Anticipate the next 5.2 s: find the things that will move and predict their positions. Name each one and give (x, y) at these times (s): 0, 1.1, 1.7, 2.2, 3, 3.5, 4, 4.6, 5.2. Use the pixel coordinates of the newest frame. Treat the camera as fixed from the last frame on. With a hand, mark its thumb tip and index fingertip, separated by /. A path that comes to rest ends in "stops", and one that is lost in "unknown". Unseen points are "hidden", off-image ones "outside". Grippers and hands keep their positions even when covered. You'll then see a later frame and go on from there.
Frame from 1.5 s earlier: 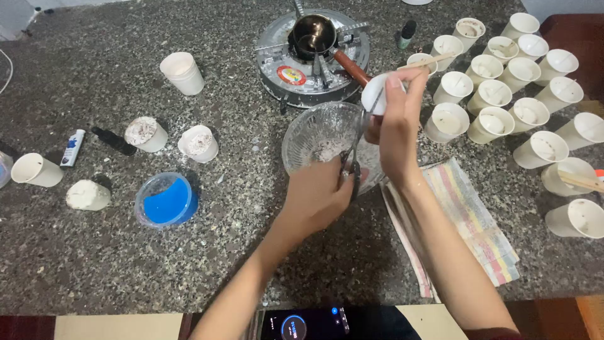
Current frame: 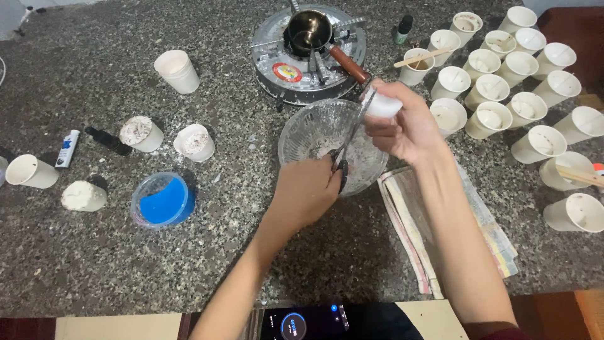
white wax piece: (381, 102) (379, 98) (381, 100) (370, 101) (395, 97) (379, 94) (384, 94) (374, 92) (384, 96)
left hand: (338, 169)/(325, 173) (346, 175)/(326, 170) (346, 172)/(331, 171) (342, 169)/(326, 175) (347, 178)/(331, 183) (355, 174)/(335, 182) (351, 180)/(335, 186) (352, 173)/(332, 178) (349, 175)/(340, 190)
right hand: (375, 80)/(375, 98) (383, 71)/(370, 87) (385, 70)/(379, 85) (382, 72)/(372, 87) (403, 68)/(385, 93) (401, 84)/(388, 80) (408, 77)/(396, 68) (382, 94)/(380, 86) (397, 89)/(391, 84)

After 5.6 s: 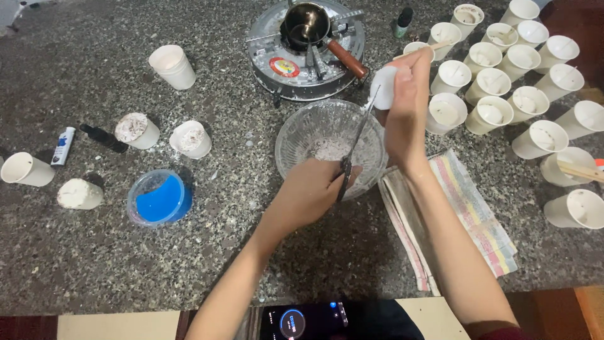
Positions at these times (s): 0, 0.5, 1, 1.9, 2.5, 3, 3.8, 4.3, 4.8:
black-handled scissors: (353, 145) (348, 140) (352, 143) (349, 142) (349, 142) (346, 142) (350, 139) (339, 132) (349, 136)
white wax piece: (384, 88) (378, 88) (373, 96) (377, 91) (369, 99) (374, 97) (384, 88) (378, 94) (370, 94)
left hand: (360, 169)/(328, 193) (352, 170)/(338, 176) (350, 174)/(336, 172) (353, 168)/(335, 180) (351, 170)/(329, 181) (338, 174)/(321, 174) (344, 166)/(331, 182) (345, 159)/(333, 168) (347, 170)/(323, 146)
right hand: (405, 64)/(392, 75) (394, 70)/(384, 72) (397, 78)/(384, 78) (394, 66)/(379, 80) (385, 81)/(373, 90) (390, 73)/(377, 87) (396, 65)/(370, 85) (391, 71)/(363, 88) (390, 71)/(355, 100)

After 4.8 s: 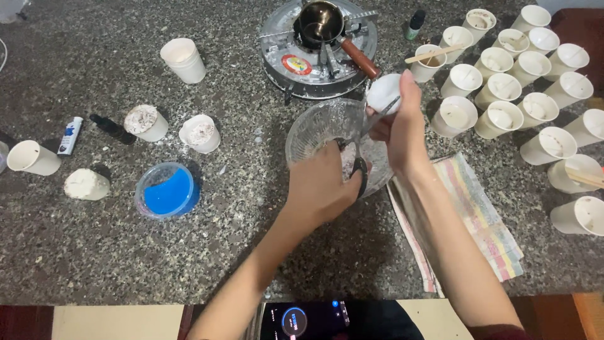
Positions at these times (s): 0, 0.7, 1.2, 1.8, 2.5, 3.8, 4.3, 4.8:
left hand: (357, 170)/(333, 145) (360, 174)/(336, 154) (358, 176)/(336, 163) (365, 171)/(336, 174) (347, 176)/(335, 175) (340, 169)/(327, 174) (352, 175)/(331, 167) (343, 168)/(326, 177)
right hand: (407, 72)/(369, 100) (419, 86)/(411, 77) (418, 84)/(402, 80) (411, 88)/(402, 83) (408, 89)/(400, 87) (416, 67)/(388, 92) (406, 78)/(387, 88) (408, 77)/(391, 88)

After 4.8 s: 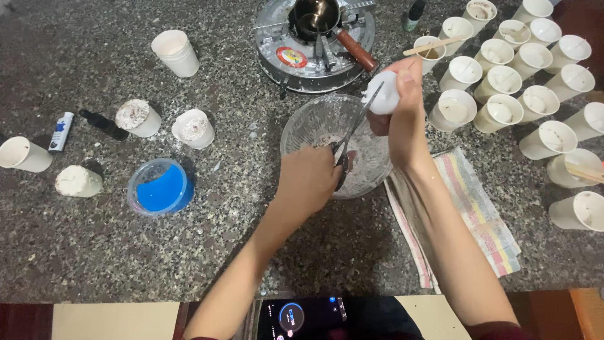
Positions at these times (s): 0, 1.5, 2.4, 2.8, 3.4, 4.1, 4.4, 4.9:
black-handled scissors: (347, 138) (357, 129) (361, 137) (357, 137) stops
white wax piece: (383, 93) (389, 90) (392, 97) (397, 94) (384, 102) (392, 97) (380, 103) (393, 98)
left hand: (340, 163)/(322, 172) (354, 164)/(328, 140) (358, 171)/(333, 146) (349, 164)/(331, 169) (353, 175)/(335, 158) (352, 171)/(336, 176) (351, 176)/(332, 160) (344, 169)/(330, 172)
right hand: (404, 71)/(387, 81) (413, 65)/(386, 78) (417, 64)/(395, 78) (413, 73)/(409, 80) (399, 90)/(392, 95) (404, 70)/(395, 80) (403, 78)/(383, 87) (406, 72)/(398, 87)

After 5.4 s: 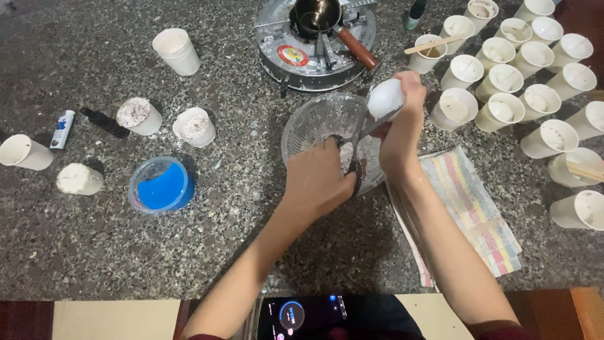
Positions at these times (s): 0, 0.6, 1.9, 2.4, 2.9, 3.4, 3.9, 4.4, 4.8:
left hand: (353, 173)/(331, 154) (345, 172)/(326, 169) (355, 165)/(332, 146) (345, 167)/(326, 159) (363, 158)/(335, 170) (347, 168)/(332, 164) (358, 158)/(334, 177) (374, 158)/(341, 177) (343, 159)/(330, 175)
right hand: (407, 73)/(391, 82) (405, 75)/(390, 87) (407, 62)/(383, 77) (382, 76)/(384, 85) (393, 67)/(394, 81) (388, 91)/(387, 88) (399, 73)/(400, 79) (386, 80)/(384, 91) (392, 80)/(391, 83)

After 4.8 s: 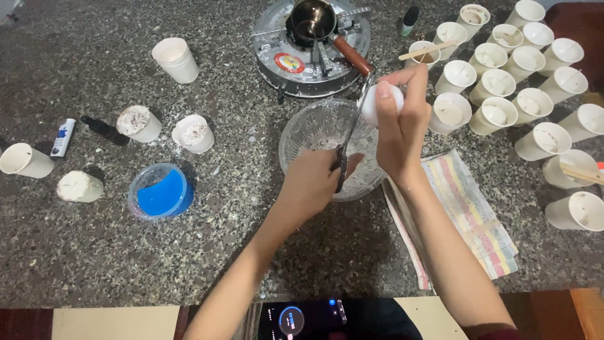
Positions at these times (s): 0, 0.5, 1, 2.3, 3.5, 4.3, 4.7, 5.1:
black-handled scissors: (348, 136) (347, 137) (346, 137) (349, 140) (342, 133) (340, 134) (336, 132) (340, 136)
white wax piece: (380, 104) (379, 104) (381, 105) (377, 109) (378, 104) (373, 100) (373, 94) (371, 92)
left hand: (341, 163)/(328, 179) (344, 166)/(332, 170) (335, 164)/(328, 173) (347, 166)/(341, 166) (349, 157)/(327, 178) (345, 156)/(328, 181) (346, 150)/(328, 164) (352, 158)/(333, 154)
right hand: (386, 86)/(385, 89) (388, 87)/(386, 79) (385, 82)/(377, 85) (380, 87)/(378, 91) (376, 85)/(378, 83) (366, 90)/(374, 80) (397, 78)/(382, 73) (385, 80)/(368, 78)

